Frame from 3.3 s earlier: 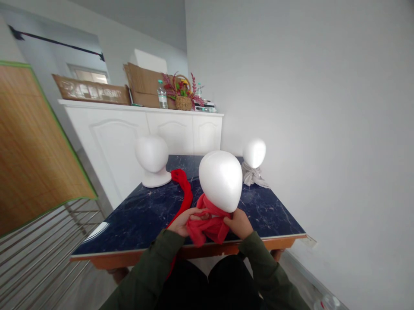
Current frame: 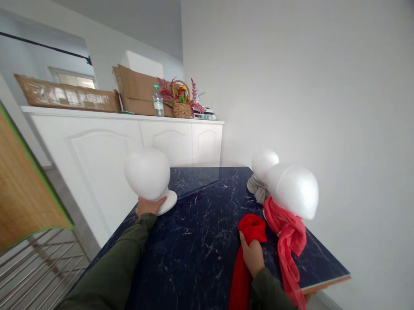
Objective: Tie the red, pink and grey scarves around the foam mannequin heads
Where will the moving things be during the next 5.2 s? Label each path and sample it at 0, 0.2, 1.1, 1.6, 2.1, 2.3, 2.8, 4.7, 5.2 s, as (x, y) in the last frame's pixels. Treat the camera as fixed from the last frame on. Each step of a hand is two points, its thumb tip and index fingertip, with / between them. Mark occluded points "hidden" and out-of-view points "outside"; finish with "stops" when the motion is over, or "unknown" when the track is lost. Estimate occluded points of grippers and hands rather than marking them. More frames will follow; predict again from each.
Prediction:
white foam mannequin head: (148, 176) (174, 197) (228, 230) (228, 230) (228, 230) (228, 230) (228, 230) (243, 225) (354, 238)
red scarf: (246, 245) (265, 262) outside outside (262, 234) (264, 266) (215, 285) (249, 298) outside
left hand: (167, 197)/(147, 194) (189, 226)/(182, 214) outside outside (162, 190)/(171, 196) (178, 242)/(186, 242) outside unknown
right hand: (241, 232)/(239, 240) (271, 239)/(262, 232) outside outside unknown

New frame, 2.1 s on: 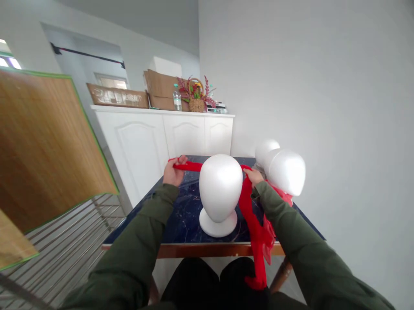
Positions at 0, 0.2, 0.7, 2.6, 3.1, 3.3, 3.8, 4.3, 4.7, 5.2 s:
white foam mannequin head: (221, 189) (221, 189) (221, 189) (230, 185) (320, 204) stops
red scarf: (248, 198) (248, 221) (211, 228) (233, 237) (315, 260) (310, 249) stops
left hand: (177, 158)/(183, 162) (187, 192)/(192, 195) (211, 248)/(223, 244) unknown

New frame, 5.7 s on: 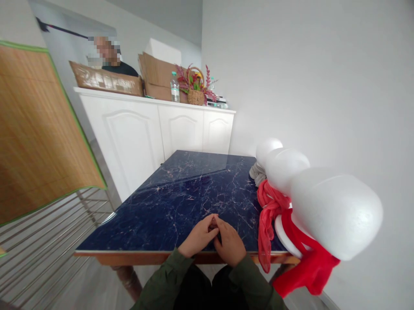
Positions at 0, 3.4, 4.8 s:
white foam mannequin head: (335, 213) (223, 173) (220, 176)
red scarf: (310, 265) (220, 216) (222, 133)
left hand: (218, 229)/(221, 217) (214, 214)/(213, 216) (149, 112)/(155, 117)
right hand: (218, 238)/(214, 216) (227, 205)/(230, 200) (244, 135)/(235, 129)

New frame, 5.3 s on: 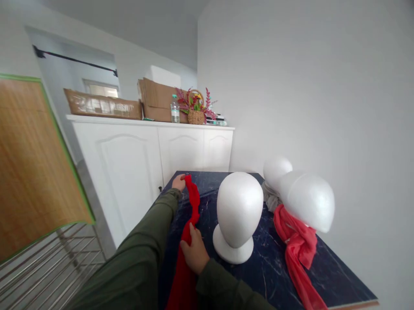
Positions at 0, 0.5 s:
right hand: (183, 245)/(189, 225) (254, 248)/(254, 237)

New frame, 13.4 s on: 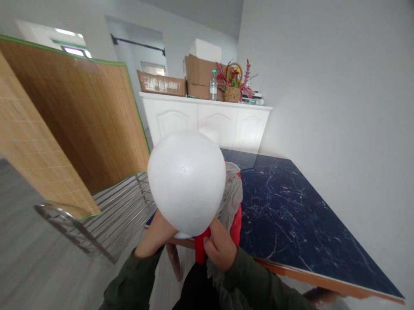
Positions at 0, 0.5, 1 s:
white foam mannequin head: (187, 183) (172, 186) (166, 185)
right hand: (209, 239)/(202, 212) (196, 235)/(191, 211) (274, 242)/(269, 231)

